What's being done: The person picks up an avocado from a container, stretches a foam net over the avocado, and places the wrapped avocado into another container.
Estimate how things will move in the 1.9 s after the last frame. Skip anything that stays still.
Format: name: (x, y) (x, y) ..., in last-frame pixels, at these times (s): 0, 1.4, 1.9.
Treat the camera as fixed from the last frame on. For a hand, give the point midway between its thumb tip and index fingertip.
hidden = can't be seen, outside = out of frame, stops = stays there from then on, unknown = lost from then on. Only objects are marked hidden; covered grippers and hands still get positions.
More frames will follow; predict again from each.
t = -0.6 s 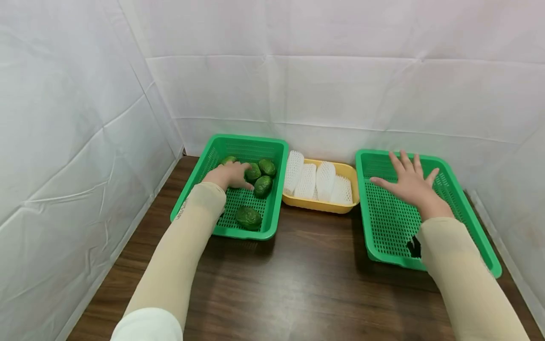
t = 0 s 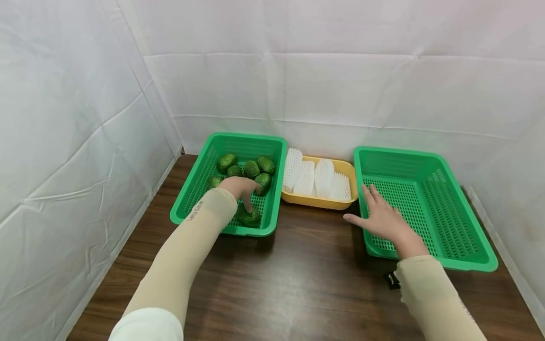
green avocado: (249, 217) (252, 212) (254, 198)

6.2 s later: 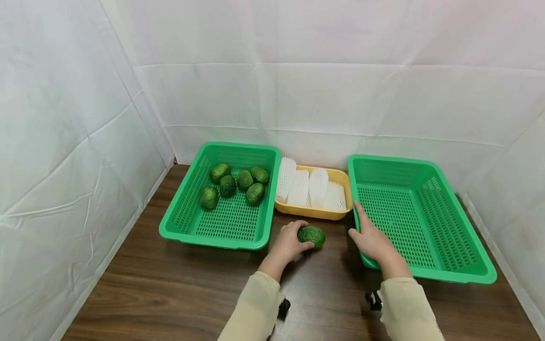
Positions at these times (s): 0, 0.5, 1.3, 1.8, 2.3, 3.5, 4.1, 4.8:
left hand: (312, 230) (312, 230) (311, 230) (306, 213) (278, 208) stops
right hand: (353, 211) (352, 211) (353, 210) (352, 210) (346, 207) (324, 193) (331, 183) (332, 184)

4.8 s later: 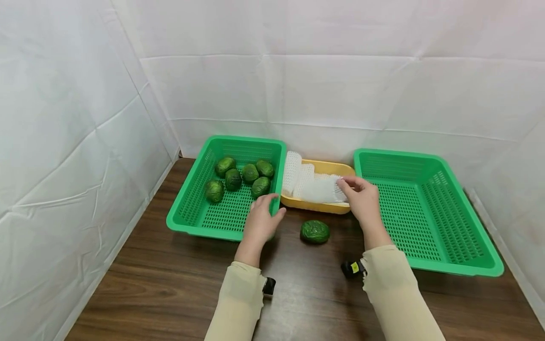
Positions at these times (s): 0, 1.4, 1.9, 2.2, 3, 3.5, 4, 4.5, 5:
green avocado: (314, 231) (314, 231) (314, 231) (314, 231) (313, 227) (350, 171) (335, 172) (332, 174) (327, 180)
white foam net sleeve: (324, 189) (309, 203) (304, 199) (299, 199) (298, 196) (304, 198) stops
left hand: (285, 200) (296, 203) (292, 195) (285, 185) (293, 201) stops
right hand: (339, 179) (324, 198) (329, 192) (316, 216) (311, 223) (355, 165) (345, 166) (342, 170) (334, 174)

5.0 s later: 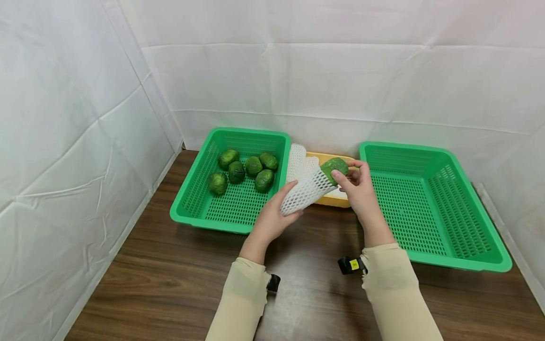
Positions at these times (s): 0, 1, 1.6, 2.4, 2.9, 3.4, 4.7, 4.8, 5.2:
green avocado: (332, 173) (312, 184) (309, 189) (304, 198) (293, 199) (293, 201) (299, 189) (304, 185) (378, 148)
white foam net sleeve: (307, 191) (304, 191) (303, 193) (298, 207) (291, 205) (290, 206) (299, 192) (304, 187) (377, 148)
left hand: (301, 195) (300, 195) (302, 194) (298, 192) (291, 187) (291, 188) (289, 174) (291, 175) (286, 193)
right hand: (339, 167) (329, 173) (324, 175) (316, 182) (307, 184) (301, 191) (303, 184) (310, 182) (381, 148)

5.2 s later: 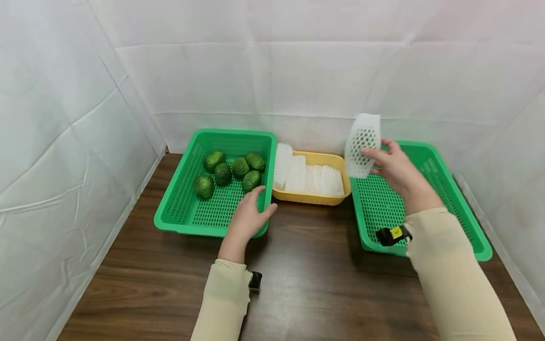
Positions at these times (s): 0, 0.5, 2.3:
green avocado: (363, 146) (380, 162) (364, 176)
white foam net sleeve: (363, 146) (380, 162) (364, 178)
right hand: (366, 145) (382, 157) unknown

